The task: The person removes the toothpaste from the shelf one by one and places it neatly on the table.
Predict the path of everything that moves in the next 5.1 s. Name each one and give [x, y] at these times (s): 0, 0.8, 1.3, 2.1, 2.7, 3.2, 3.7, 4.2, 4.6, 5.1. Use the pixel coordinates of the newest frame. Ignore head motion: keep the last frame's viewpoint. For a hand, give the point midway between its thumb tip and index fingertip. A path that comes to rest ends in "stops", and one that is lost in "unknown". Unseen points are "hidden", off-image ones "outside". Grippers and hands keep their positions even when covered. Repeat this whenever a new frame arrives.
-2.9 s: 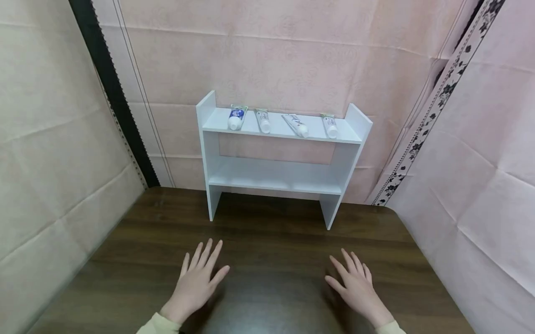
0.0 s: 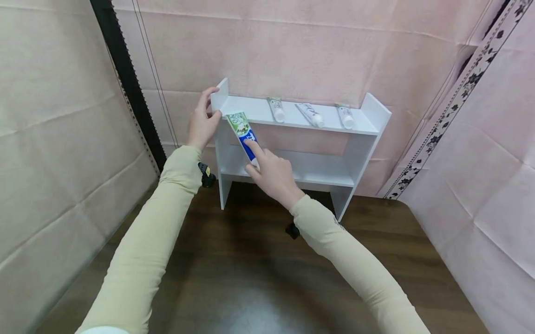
blue and green Crest toothpaste tube: [247, 138] [260, 229] [255, 241] [252, 254] stops
slim white and green toothpaste tube: [276, 109] [276, 109] [276, 109] [276, 109] [276, 109] [275, 112] [277, 113] [278, 116] [279, 119] [280, 124]
right hand: [245, 152] [257, 228] [246, 252] [250, 237] [268, 109] [270, 109] [271, 112] [272, 122] [271, 129] [272, 145]

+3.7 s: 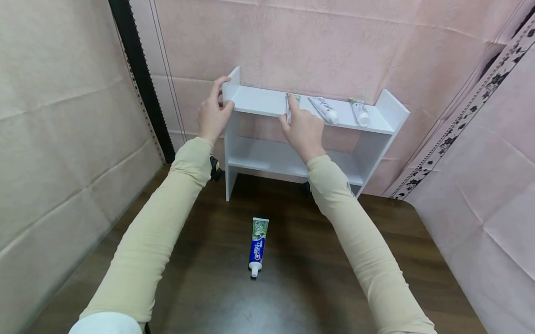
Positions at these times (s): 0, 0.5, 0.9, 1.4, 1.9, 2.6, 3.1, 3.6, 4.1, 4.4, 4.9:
slim white and green toothpaste tube: [291, 107] [292, 110] [293, 114] [294, 119] [294, 138] [301, 207] [293, 240] [292, 241] [291, 251] stops
right hand: [285, 105] [285, 116] [284, 124] [284, 140] [288, 155] [300, 208] [295, 245] [291, 261] [286, 259] [285, 258] [293, 245]

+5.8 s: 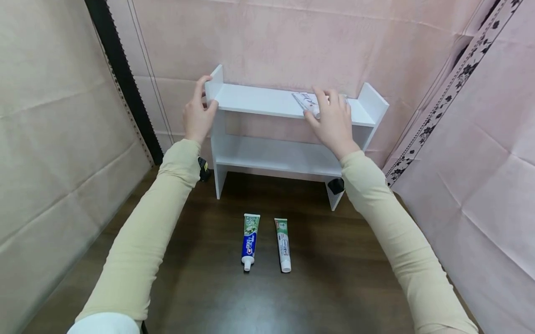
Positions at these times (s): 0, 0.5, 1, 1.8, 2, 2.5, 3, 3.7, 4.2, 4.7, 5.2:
white toothpaste tube with blue lettering: [307, 103] [306, 107] [307, 109] [310, 120] [312, 125] [313, 135] [312, 192] [320, 226] [318, 233] stops
right hand: [305, 104] [305, 112] [307, 116] [310, 133] [310, 139] [312, 152] [313, 196] [319, 231] [317, 238] [318, 236] [320, 211]

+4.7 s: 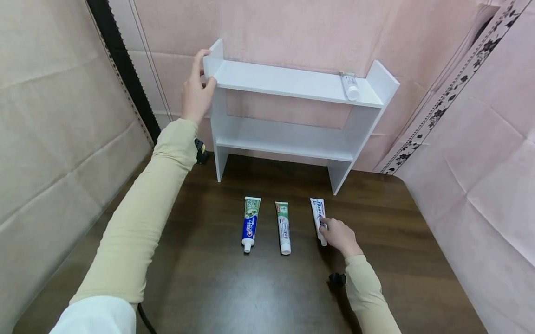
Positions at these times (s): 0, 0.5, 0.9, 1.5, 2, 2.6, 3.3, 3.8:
short white and green toothpaste tube: [349, 85] [349, 85] [349, 85] [347, 85] [344, 86] [346, 92] [351, 113] [350, 162]
right hand: [319, 223] [322, 198] [348, 119] [340, 90] [347, 90] [347, 99] [347, 127] [354, 163]

